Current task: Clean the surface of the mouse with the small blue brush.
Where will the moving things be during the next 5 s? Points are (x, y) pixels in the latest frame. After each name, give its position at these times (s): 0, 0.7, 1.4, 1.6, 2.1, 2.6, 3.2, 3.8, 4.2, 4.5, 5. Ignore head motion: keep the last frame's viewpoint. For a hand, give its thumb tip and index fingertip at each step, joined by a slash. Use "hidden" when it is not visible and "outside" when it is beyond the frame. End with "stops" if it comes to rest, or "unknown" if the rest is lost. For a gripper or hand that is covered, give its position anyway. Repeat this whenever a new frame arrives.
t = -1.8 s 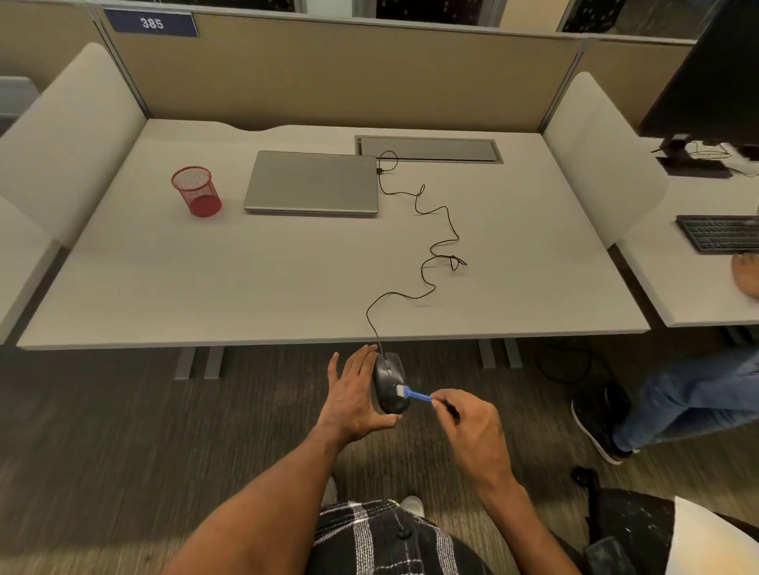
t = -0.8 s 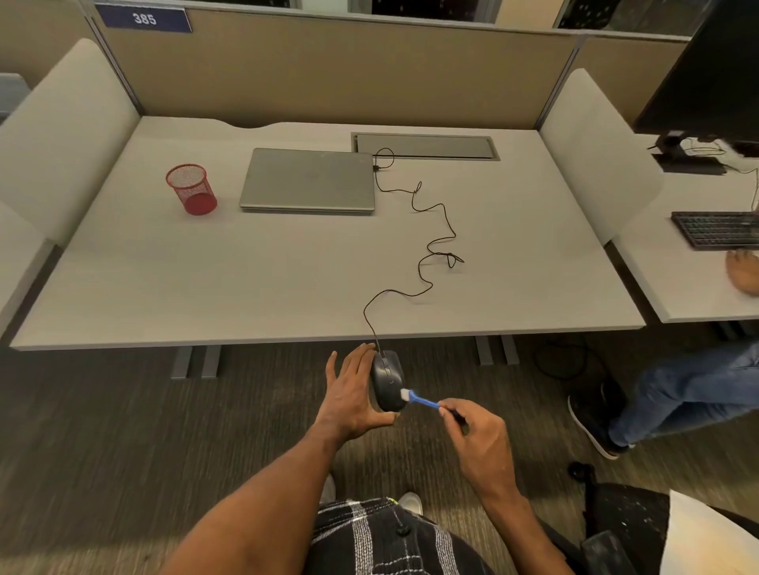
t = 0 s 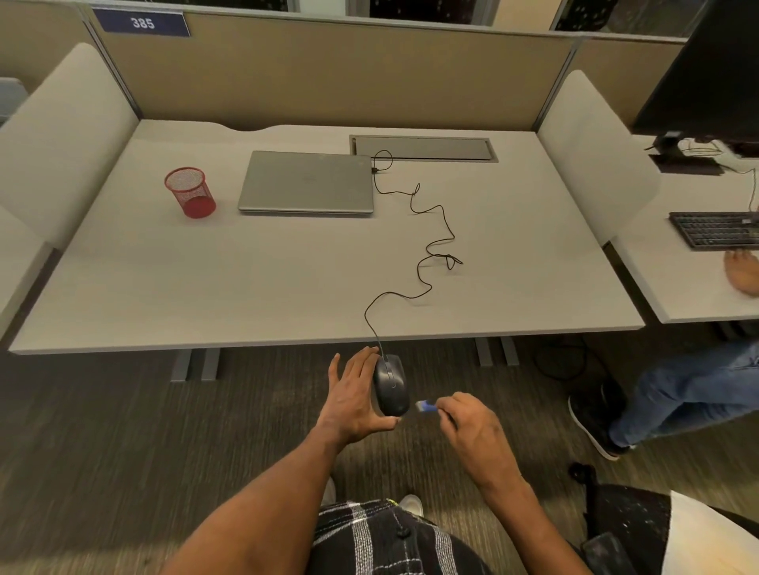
small blue brush: (432, 408) (421, 379) (419, 359) (411, 367) (403, 394) (433, 376) (408, 382) (407, 374) (406, 381) (403, 377) (413, 395)
left hand: (405, 418)/(378, 350) (408, 424)/(386, 354) (404, 429)/(390, 358) (404, 430)/(390, 359) (404, 425)/(383, 355) (404, 425)/(382, 356) (399, 429)/(385, 358) (397, 432)/(387, 362) (397, 431)/(383, 362) (399, 424)/(381, 356) (401, 424)/(382, 355)
right hand: (440, 411)/(433, 406) (438, 374)/(435, 372) (430, 359)/(429, 356) (422, 360)/(421, 360) (413, 386)/(410, 384) (441, 376)/(437, 373) (414, 373)/(413, 374) (411, 361)/(414, 363) (412, 368)/(412, 374) (413, 370)/(412, 373) (421, 384)/(420, 385)

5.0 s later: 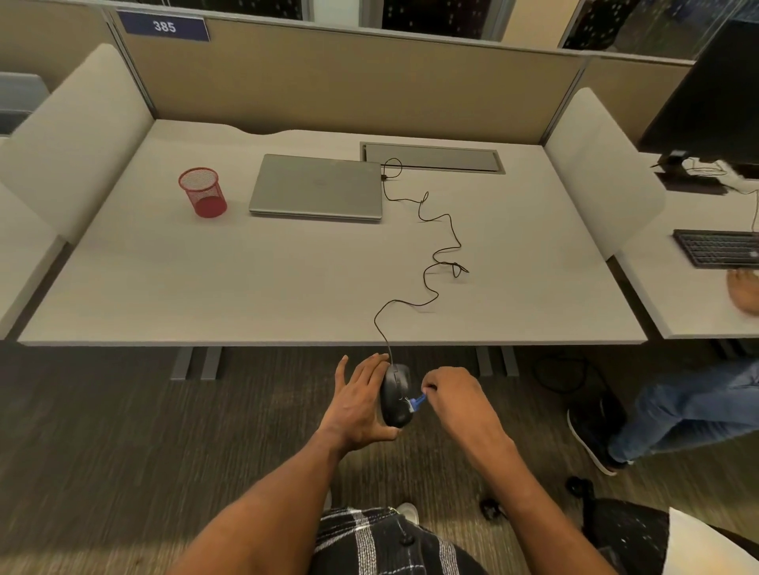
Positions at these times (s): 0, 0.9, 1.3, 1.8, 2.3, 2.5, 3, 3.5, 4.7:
black wired computer mouse: (396, 396) (395, 398) (393, 397) (392, 398) (389, 398) (388, 395) (381, 387) (376, 384) (382, 387)
small blue brush: (419, 400) (408, 388) (412, 403) (413, 419) (409, 394) (428, 376) (399, 363) (395, 354) (413, 338)
left hand: (405, 429)/(388, 360) (402, 432)/(385, 361) (403, 429)/(381, 360) (404, 430)/(382, 361) (398, 431)/(380, 361) (395, 429)/(381, 359) (385, 421)/(378, 352) (380, 416)/(376, 348) (383, 421)/(382, 353)
right hand: (427, 390)/(425, 390) (416, 384)/(413, 382) (416, 392)/(414, 394) (427, 410)/(424, 407) (424, 389)/(420, 389) (434, 377)/(432, 374) (410, 360)/(408, 359) (409, 351)/(406, 352) (423, 333)/(420, 337)

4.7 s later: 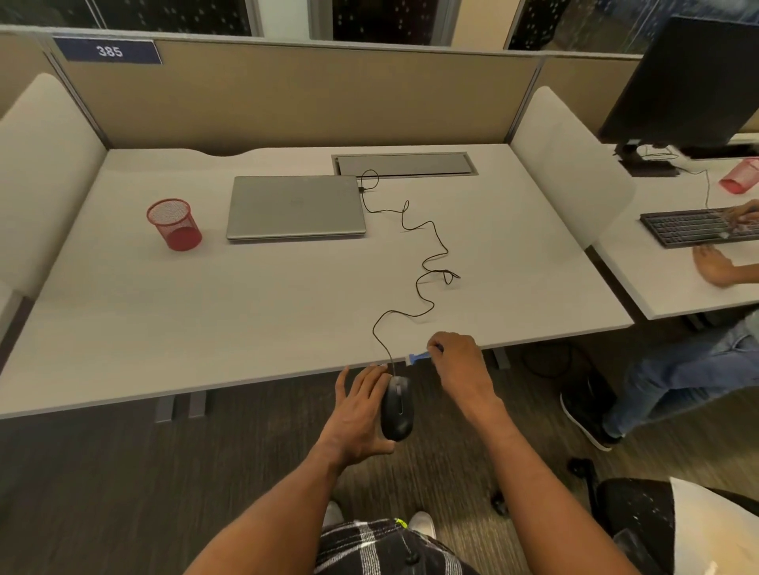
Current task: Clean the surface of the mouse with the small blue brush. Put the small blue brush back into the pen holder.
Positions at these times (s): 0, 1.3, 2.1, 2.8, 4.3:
black wired computer mouse: (396, 409) (399, 403) (408, 403) (402, 395) (370, 265)
small blue brush: (422, 356) (442, 375) (435, 416) (421, 377) (447, 293)
left hand: (402, 444)/(391, 373) (412, 435)/(380, 373) (423, 434)/(387, 375) (413, 426)/(385, 368) (378, 298)/(355, 260)
right hand: (432, 349)/(430, 354) (462, 375)/(457, 374) (453, 409)/(450, 409) (434, 376)/(431, 373) (464, 295)/(463, 290)

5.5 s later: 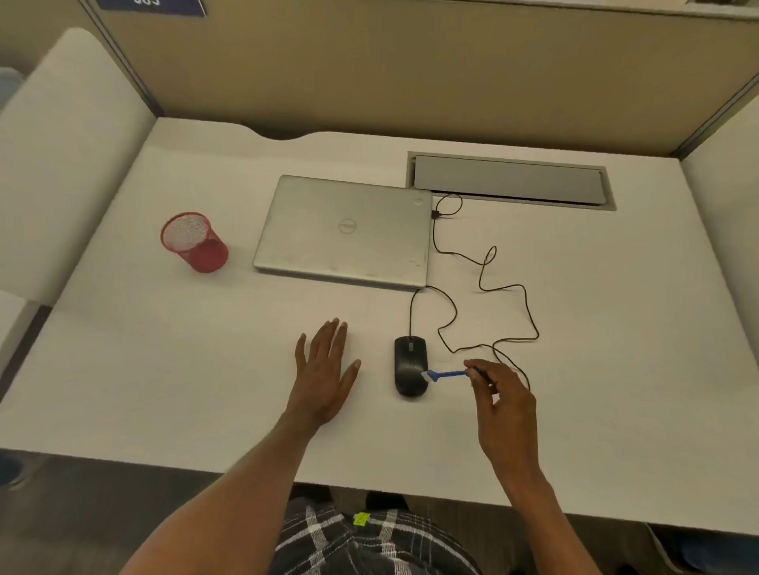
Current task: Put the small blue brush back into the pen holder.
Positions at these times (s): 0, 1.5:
small blue brush: (452, 373) (169, 216)
left hand: (355, 360)/(342, 325) (259, 323)/(252, 295)
right hand: (472, 375)/(468, 364) (174, 198)/(174, 202)

